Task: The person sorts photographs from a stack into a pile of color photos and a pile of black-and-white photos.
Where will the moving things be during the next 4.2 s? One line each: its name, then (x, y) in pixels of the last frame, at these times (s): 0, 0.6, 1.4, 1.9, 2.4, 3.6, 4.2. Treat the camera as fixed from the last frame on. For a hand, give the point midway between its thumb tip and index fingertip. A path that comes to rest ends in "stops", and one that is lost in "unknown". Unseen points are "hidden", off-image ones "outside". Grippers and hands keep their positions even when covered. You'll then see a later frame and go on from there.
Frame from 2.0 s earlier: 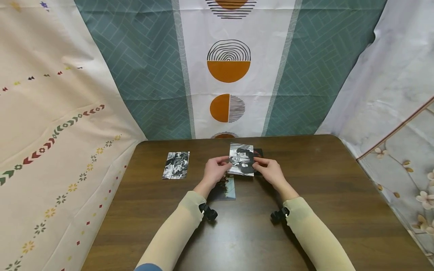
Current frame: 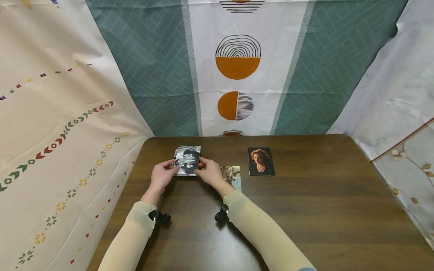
left hand: (175, 164) (172, 164) (171, 165) (171, 166) (171, 165) (194, 161) (237, 169)
right hand: (194, 164) (191, 165) (190, 165) (191, 165) (190, 166) (209, 159) (244, 164)

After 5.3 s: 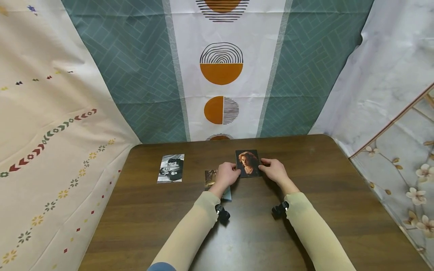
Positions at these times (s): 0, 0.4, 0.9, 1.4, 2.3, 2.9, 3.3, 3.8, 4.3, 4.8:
color portrait photo of a red-haired woman: (248, 163) (249, 164) (249, 164) (249, 161) (237, 162) (226, 170) (221, 176) (218, 182) stops
left hand: (237, 167) (237, 167) (238, 167) (237, 164) (224, 166) (212, 176) (207, 183) (205, 188) stops
right hand: (259, 162) (258, 163) (258, 163) (259, 161) (247, 163) (236, 171) (231, 178) (229, 183) stops

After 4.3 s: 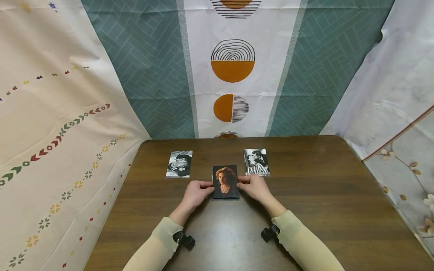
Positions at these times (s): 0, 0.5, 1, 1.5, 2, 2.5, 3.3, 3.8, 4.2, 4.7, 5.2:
left hand: (212, 187) (211, 187) (211, 185) (211, 185) (211, 185) (211, 185) (228, 180) (247, 175) (246, 165) stops
right hand: (235, 183) (235, 183) (235, 184) (235, 185) (235, 185) (237, 183) (250, 177) (264, 171) (268, 164) stops

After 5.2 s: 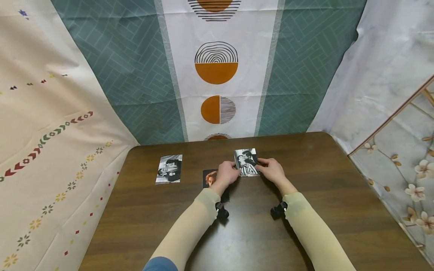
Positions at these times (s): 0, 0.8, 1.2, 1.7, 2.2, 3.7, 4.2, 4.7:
black-and-white photo of a couple with striped clothing: (247, 163) (246, 162) (247, 162) (247, 161) (247, 160) (221, 161) (201, 163) (187, 165)
left hand: (236, 167) (235, 166) (236, 166) (236, 166) (236, 166) (209, 165) (189, 167) (174, 168)
right hand: (255, 162) (255, 163) (255, 163) (255, 162) (255, 162) (230, 161) (211, 163) (196, 163)

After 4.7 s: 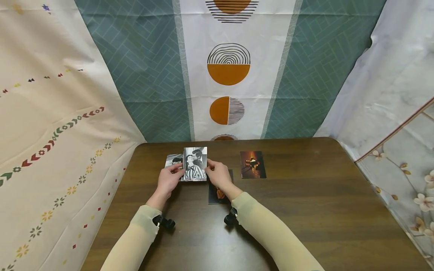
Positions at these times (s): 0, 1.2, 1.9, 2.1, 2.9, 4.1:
black-and-white photo of a couple with striped clothing: (195, 164) (177, 165) stops
left hand: (182, 167) (163, 168) (163, 170) (162, 170) (163, 170) (194, 167)
right hand: (203, 163) (185, 166) (183, 171) (183, 171) (184, 169) (223, 164)

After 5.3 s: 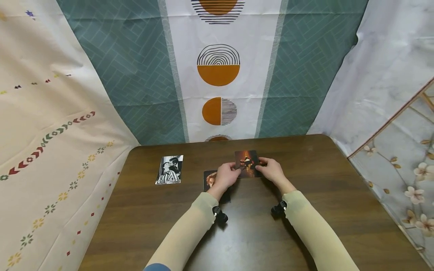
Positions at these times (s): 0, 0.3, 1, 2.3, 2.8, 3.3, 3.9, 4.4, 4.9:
dark color photo with orange glow: (248, 164) (247, 164) (247, 163) (247, 161) (235, 166) (223, 175) (216, 184) stops
left hand: (236, 166) (237, 168) (237, 167) (236, 161) (223, 167) (210, 178) (203, 188) stops
right hand: (256, 162) (256, 163) (255, 163) (255, 160) (245, 166) (232, 177) (226, 185) stops

